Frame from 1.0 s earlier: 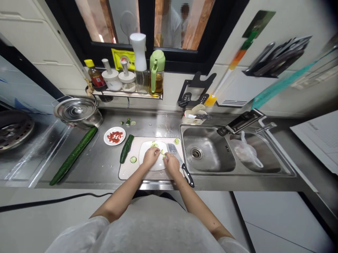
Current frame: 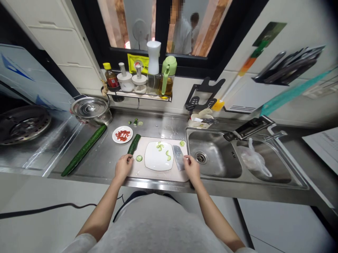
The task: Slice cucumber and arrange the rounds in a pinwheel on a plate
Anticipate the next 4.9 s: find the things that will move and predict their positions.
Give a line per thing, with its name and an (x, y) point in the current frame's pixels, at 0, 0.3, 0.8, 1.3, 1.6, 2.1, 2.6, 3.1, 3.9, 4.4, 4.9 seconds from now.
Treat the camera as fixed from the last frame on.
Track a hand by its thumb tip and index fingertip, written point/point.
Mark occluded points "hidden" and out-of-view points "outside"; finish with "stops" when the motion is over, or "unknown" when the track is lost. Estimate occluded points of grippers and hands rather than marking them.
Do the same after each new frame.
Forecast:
thin cucumber slice: (139, 158) (139, 158) (139, 158) (145, 156) (153, 155) (158, 153) (161, 154) (164, 155) (168, 154) stops
left hand: (132, 159)/(132, 156) (135, 160)/(135, 157) (137, 159)/(138, 158) (144, 154)/(143, 154) (153, 154)/(151, 153) (156, 150)/(158, 150) (161, 155)/(160, 149) (163, 155)/(162, 150) (167, 156)/(167, 153) stops
right hand: (185, 158)/(184, 158) (185, 161)/(184, 162) (178, 164)/(176, 165) (168, 160)/(166, 158) (155, 154)/(155, 154) (161, 152)/(161, 152) (162, 152)/(163, 153) (165, 153)/(167, 154) (172, 153)/(170, 153) (171, 153)/(171, 153) (169, 155)/(170, 154)

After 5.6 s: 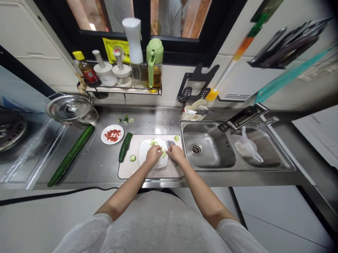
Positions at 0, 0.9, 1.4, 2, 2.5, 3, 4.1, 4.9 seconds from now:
left hand: (162, 151)/(161, 150) (150, 151)/(150, 150) (129, 158)/(129, 154) (131, 158)/(130, 158) (131, 159)/(131, 157) (131, 159)/(132, 157) (128, 156)/(130, 155) (126, 159)/(128, 157)
right hand: (167, 151)/(170, 151) (173, 151)/(174, 152) (176, 157)/(176, 157) (169, 161)/(169, 162) (163, 162)/(163, 163) (160, 163)/(160, 164) (146, 157)/(145, 156) (135, 158)/(132, 156)

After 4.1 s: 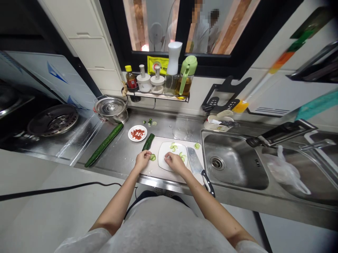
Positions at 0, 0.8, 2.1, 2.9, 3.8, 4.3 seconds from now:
thin cucumber slice: (153, 157) (151, 157) (153, 155) (170, 157) (173, 164) (170, 163)
left hand: (149, 155)/(151, 154) (147, 157)/(149, 156) (153, 156)/(152, 153) (168, 155)/(166, 152) (169, 162)/(173, 161) (169, 162)/(169, 159)
right hand: (166, 159)/(165, 158) (155, 158)/(153, 156) (154, 157)/(154, 157) (172, 158)/(171, 159) (174, 167)/(175, 169) (174, 167)/(173, 166)

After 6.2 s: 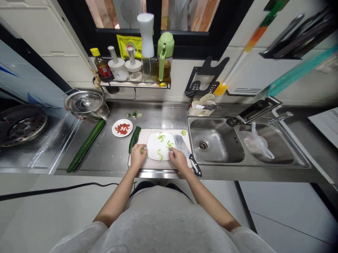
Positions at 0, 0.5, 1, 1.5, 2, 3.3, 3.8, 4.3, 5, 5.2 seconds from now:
thin cucumber slice: (142, 150) (142, 150) (142, 150) (151, 148) (155, 149) (159, 152) (160, 152) stops
left hand: (146, 149)/(146, 146) (140, 152)/(139, 149) (141, 151)/(141, 150) (151, 147)/(149, 146) (153, 144)/(155, 145) (156, 154)/(157, 152) (157, 154)/(158, 153) (157, 154)/(158, 154) (157, 152)/(157, 152) (159, 152)/(158, 152)
right hand: (171, 152)/(169, 149) (178, 154)/(176, 153) (175, 155)/(173, 155) (156, 150)/(155, 145) (158, 146)/(157, 148) (163, 151)/(162, 152) (164, 152)/(162, 152) (164, 152)/(162, 152) (165, 151)/(165, 150) (166, 152)/(166, 152)

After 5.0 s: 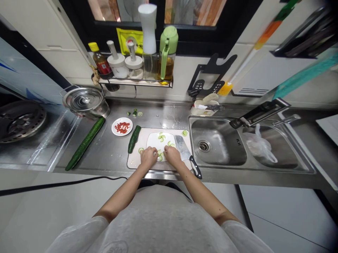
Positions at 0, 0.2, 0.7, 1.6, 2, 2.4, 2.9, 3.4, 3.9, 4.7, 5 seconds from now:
thin cucumber slice: (140, 150) (140, 150) (140, 150) (140, 150) (142, 150) (141, 150) (155, 151) (156, 153) (155, 151) (149, 142) (148, 141)
left hand: (157, 153)/(157, 153) (158, 152)/(157, 153) (147, 149)/(147, 148) (142, 151)/(142, 149) (142, 151)/(142, 150) (144, 149)/(145, 149) (160, 153)/(157, 148) (156, 149)/(155, 148) (157, 152)/(154, 146) (150, 145)/(151, 140) (149, 143)/(150, 139)
right hand: (165, 151)/(165, 151) (165, 153)/(166, 153) (175, 154)/(175, 155) (182, 156)/(181, 159) (181, 156)/(179, 159) (175, 156)/(175, 159) (159, 153)/(158, 154) (159, 152)/(158, 154) (159, 152)/(158, 154) (153, 145)/(152, 147) (153, 143)/(153, 145)

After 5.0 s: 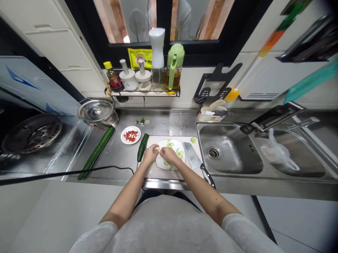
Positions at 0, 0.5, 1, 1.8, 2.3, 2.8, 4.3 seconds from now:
left hand: (157, 152)/(159, 147) (157, 152)/(160, 149) (158, 151)/(159, 149) (157, 152)/(159, 149) (156, 150)/(158, 147) (157, 151)/(159, 149) (149, 161)/(150, 159)
right hand: (162, 152)/(161, 154) (161, 155)/(163, 154) (161, 156)/(162, 156) (161, 157)/(163, 158) (164, 155)/(164, 156) (162, 156)/(162, 157) (198, 162)/(196, 162)

